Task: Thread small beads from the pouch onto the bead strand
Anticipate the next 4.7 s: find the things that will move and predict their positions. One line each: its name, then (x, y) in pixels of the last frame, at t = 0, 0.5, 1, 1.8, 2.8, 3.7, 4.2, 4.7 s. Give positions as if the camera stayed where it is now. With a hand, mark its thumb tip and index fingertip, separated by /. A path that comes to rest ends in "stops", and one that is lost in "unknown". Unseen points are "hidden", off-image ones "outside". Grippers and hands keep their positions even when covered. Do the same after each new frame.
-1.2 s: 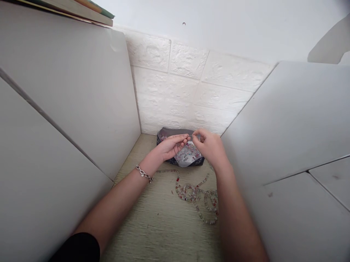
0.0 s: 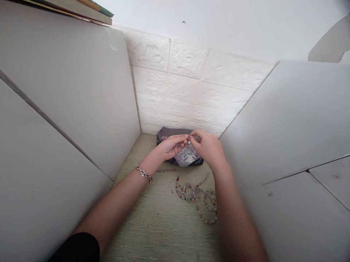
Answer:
left hand: (187, 138)/(189, 138) (187, 137)/(187, 140) (186, 135)/(185, 139) (180, 135)/(184, 134) (184, 134)/(185, 136) stops
right hand: (192, 138)/(189, 138) (190, 139)/(188, 141) (188, 139)/(186, 141) (191, 138)/(190, 139) (191, 136)/(190, 138) (189, 137)/(188, 138) (188, 137)/(184, 138) (187, 138)/(182, 138)

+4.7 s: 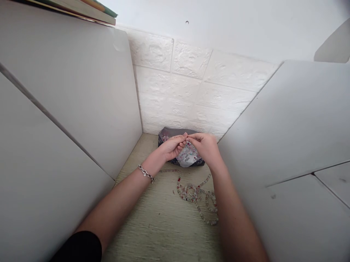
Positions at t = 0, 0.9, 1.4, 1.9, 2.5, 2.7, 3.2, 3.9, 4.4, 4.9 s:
right hand: (189, 138)/(184, 138) (193, 136)/(191, 139) (194, 137)/(192, 139) (192, 137)/(191, 139) (191, 137)/(190, 138) (190, 137)/(190, 137) (190, 137)/(190, 138) (190, 138)/(191, 140) stops

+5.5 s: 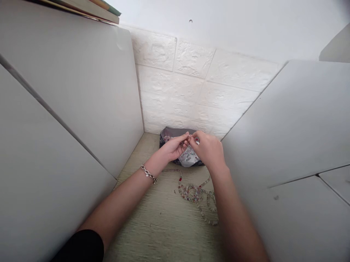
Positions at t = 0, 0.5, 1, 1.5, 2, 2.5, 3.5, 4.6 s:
right hand: (192, 138)/(193, 140) (194, 138)/(195, 140) (196, 139)/(195, 140) (195, 139)/(194, 140) (199, 135)/(198, 137) (197, 138)/(196, 139) (194, 139)/(195, 141) (192, 140)/(193, 142)

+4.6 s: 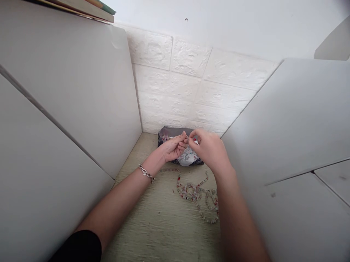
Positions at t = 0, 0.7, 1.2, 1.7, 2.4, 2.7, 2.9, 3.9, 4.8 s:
right hand: (190, 139)/(191, 141) (189, 138)/(186, 140) (187, 139)/(183, 140) (188, 140)/(184, 141) (189, 140)/(184, 141) (191, 139)/(185, 139) (190, 139)/(185, 139) (189, 138)/(190, 144) (194, 131)/(190, 131)

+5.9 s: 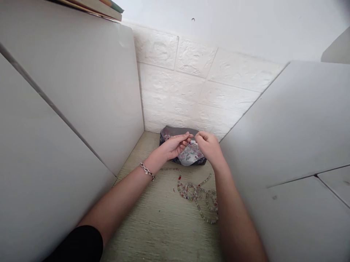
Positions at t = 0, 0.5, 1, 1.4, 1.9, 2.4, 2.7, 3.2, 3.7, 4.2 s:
right hand: (198, 137)/(199, 144) (196, 138)/(199, 145) (190, 140)/(189, 139) (197, 138)/(196, 143) (192, 133)/(196, 142) (197, 129)/(199, 137) (197, 129)/(199, 138) (194, 133)/(200, 139) (193, 138)/(191, 139) (198, 133)/(195, 135)

